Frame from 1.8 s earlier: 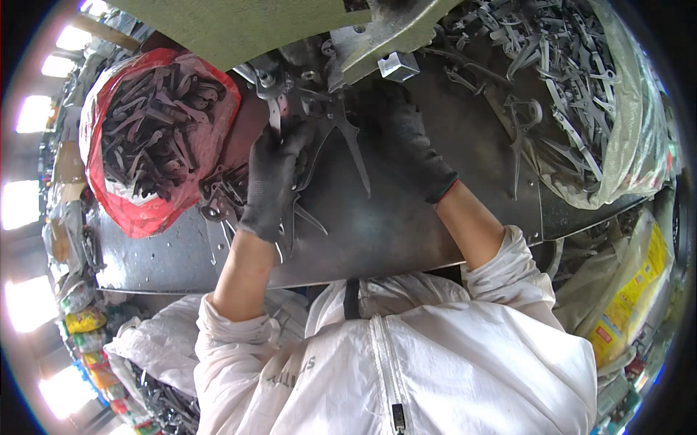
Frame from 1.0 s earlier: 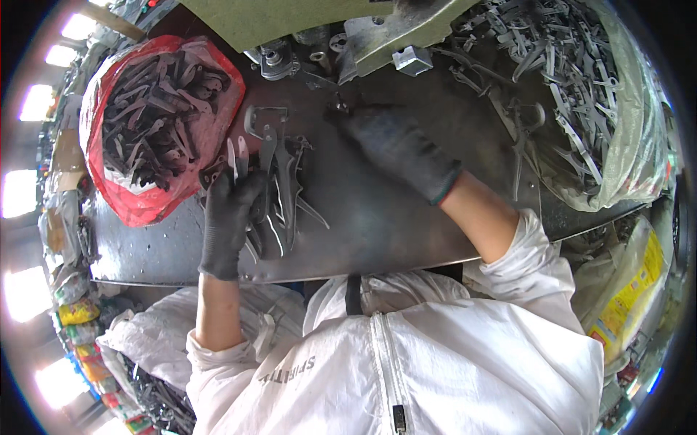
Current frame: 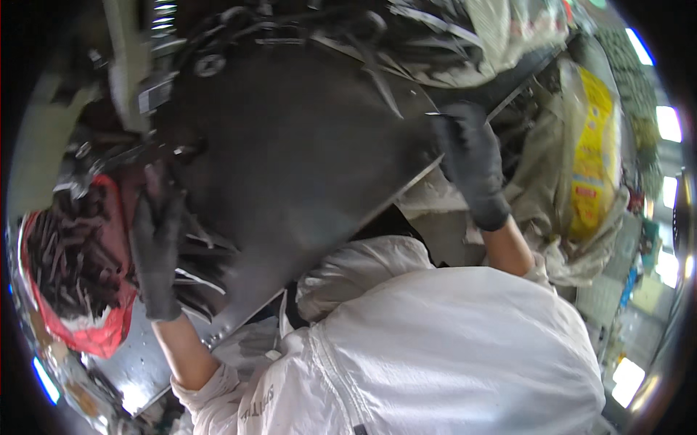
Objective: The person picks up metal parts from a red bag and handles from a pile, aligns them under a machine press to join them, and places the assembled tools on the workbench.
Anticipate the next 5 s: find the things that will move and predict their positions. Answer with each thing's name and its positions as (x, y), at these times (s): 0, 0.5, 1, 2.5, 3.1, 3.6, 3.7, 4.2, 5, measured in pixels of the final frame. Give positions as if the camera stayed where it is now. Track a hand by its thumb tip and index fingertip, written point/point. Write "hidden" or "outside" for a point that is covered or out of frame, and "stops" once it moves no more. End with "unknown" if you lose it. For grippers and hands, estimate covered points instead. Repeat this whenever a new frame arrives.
flat metal lever: (155, 187) (168, 181) (157, 164) (193, 182) hidden hidden hidden hidden hidden
metal handle with ring jaw: (370, 63) (369, 62) (212, 106) (206, 141) hidden hidden hidden hidden hidden
flat metal lever: hidden hidden hidden hidden (166, 180) (153, 163) (154, 160) (163, 153) (178, 181)
metal handle with ring jaw: hidden hidden hidden hidden (257, 17) (170, 136) (167, 142) (164, 144) (184, 139)
left hand: (176, 195)/(161, 173) (185, 195)/(177, 180) (155, 180)/(170, 171) (98, 265)/(89, 262) (175, 196)/(181, 191) (152, 176)/(170, 168) (153, 173)/(171, 164) (161, 168)/(174, 157) (132, 188)/(129, 187)
right hand: (436, 126)/(442, 110) (400, 97)/(399, 54) (194, 113)/(187, 103) (198, 158)/(194, 146) (282, 21)/outside (169, 134)/(168, 130) (166, 146)/(167, 137) (169, 152)/(166, 137) (186, 151)/(187, 143)

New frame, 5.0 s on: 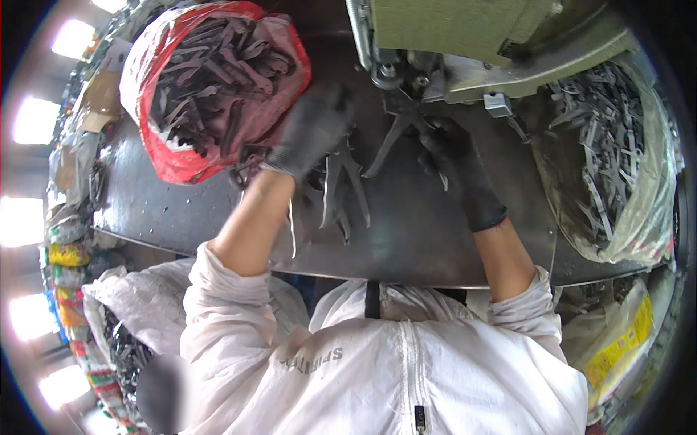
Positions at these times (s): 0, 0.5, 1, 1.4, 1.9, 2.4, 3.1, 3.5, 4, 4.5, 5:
flat metal lever: (389, 144) (391, 152) (376, 155) hidden hidden hidden hidden hidden hidden hidden hidden
metal handle with ring jaw: (423, 125) (421, 131) (413, 137) hidden hidden hidden hidden hidden hidden hidden hidden
flat metal lever: hidden hidden (391, 144) (383, 137) (393, 113) (389, 123) (401, 158) (386, 157) hidden hidden hidden
metal handle with ring jaw: hidden hidden hidden (554, 166) (459, 131) (420, 128) (421, 134) (418, 135) hidden hidden hidden
flat metal lever: hidden hidden hidden hidden hidden hidden hidden (355, 148) (382, 132) (357, 127) (394, 118)
metal handle with ring jaw: hidden hidden hidden hidden hidden hidden hidden hidden (559, 116) (525, 137) (427, 122)
left hand: (347, 106)/(337, 100) (234, 104)/(231, 95) (385, 167)/(374, 146) (382, 161)/(373, 150) (386, 129)/(386, 126) (376, 126)/(380, 124) (233, 89)/(238, 90) (348, 165)/(356, 137) (382, 163)/(377, 152) (361, 153)/(357, 145) (392, 127)/(390, 125)
right hand: (421, 135)/(416, 127) (425, 139)/(418, 132) (415, 146)/(412, 140) (560, 185)/(565, 165) (461, 124)/(448, 115) (425, 139)/(419, 128) (425, 146)/(421, 133) (425, 149)/(417, 142) (577, 110)/(572, 101) (536, 142)/(536, 126) (434, 130)/(427, 121)

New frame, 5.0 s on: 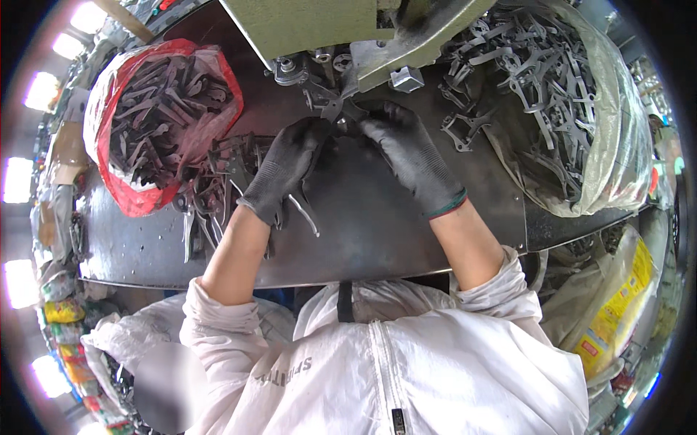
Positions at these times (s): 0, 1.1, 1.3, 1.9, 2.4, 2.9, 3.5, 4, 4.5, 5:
flat metal lever: (327, 117) (347, 156) (340, 158) hidden hidden hidden hidden hidden hidden hidden
metal handle with ring jaw: (357, 114) (362, 128) (360, 129) hidden hidden hidden hidden hidden hidden hidden
flat metal lever: hidden hidden (265, 129) (317, 125) (326, 115) (325, 121) (329, 144) (337, 156) (320, 188) hidden
metal handle with ring jaw: (466, 130) (466, 130) (466, 130) (458, 115) (354, 112) (349, 118) (359, 116) (361, 127) (340, 164) hidden
flat metal lever: hidden hidden hidden hidden hidden hidden hidden hidden (250, 128) (318, 149)
left hand: (323, 126)/(326, 125) (214, 103)/(207, 93) (261, 141)/(255, 124) (314, 139)/(316, 146) (324, 123)/(329, 122) (322, 137)/(327, 140) (197, 88)/(180, 89) (189, 102)/(176, 98) (256, 166)/(252, 145) (326, 167)/(330, 159)
right hand: (364, 120)/(358, 114) (363, 137)/(361, 130) (360, 139)/(357, 136) (476, 122)/(470, 104) (358, 120)/(348, 106) (354, 129)/(349, 117) (363, 125)/(361, 111) (358, 137)/(352, 131) (402, 95)/(407, 79) (507, 73)/(509, 57)

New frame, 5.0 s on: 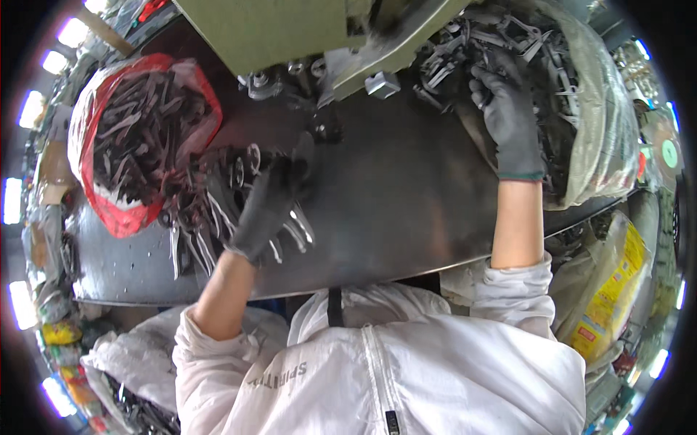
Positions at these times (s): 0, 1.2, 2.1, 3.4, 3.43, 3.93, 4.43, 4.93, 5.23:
flat metal lever: (302, 158) (297, 134) (306, 131) (298, 157) (295, 156) (309, 156) (337, 163) (309, 190) (309, 190)
metal handle with ring jaw: (485, 71) (385, 113) (343, 118) (325, 125) (323, 124) (342, 129) (346, 137) (338, 155) (334, 167)
flat metal lever: hidden hidden hidden hidden hidden (203, 122) (269, 144) (303, 138) (293, 128)
left hand: (311, 176)/(314, 167) (297, 145)/(303, 146) (305, 131)/(319, 134) (171, 128)/(162, 116) (169, 131)/(160, 119) (227, 145)/(224, 144) (276, 168)/(274, 172) (295, 160)/(302, 139) (292, 148)/(293, 139)
right hand: (489, 73)/(490, 57) (397, 103)/(388, 100) (350, 131)/(342, 115) (337, 138)/(331, 123) (335, 139)/(331, 122) (346, 144)/(339, 121) (347, 148)/(343, 131) (390, 167)/(386, 151) (417, 176)/(414, 149)

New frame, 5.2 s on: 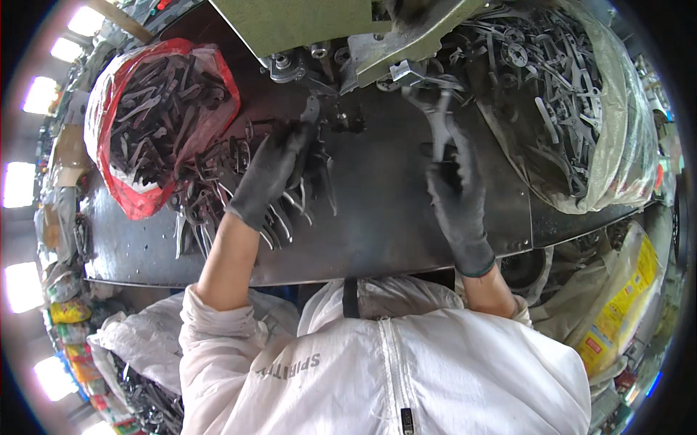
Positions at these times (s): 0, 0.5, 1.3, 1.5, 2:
metal handle with ring jaw: (350, 155) (342, 174) stops
flat metal lever: (309, 115) (322, 115) (311, 134) (341, 149) (330, 139)
metal handle with ring jaw: (438, 122) (348, 109) (332, 108) (356, 124) (355, 121)
left hand: (307, 135)/(309, 126) (321, 122)/(329, 125) (180, 125)/(175, 102) (184, 119)/(174, 100) (299, 146)/(305, 135)
right hand: (435, 167)/(433, 140) (359, 112)/(348, 101) (347, 118)/(343, 109) (360, 129)/(357, 122) (354, 131)/(351, 125)

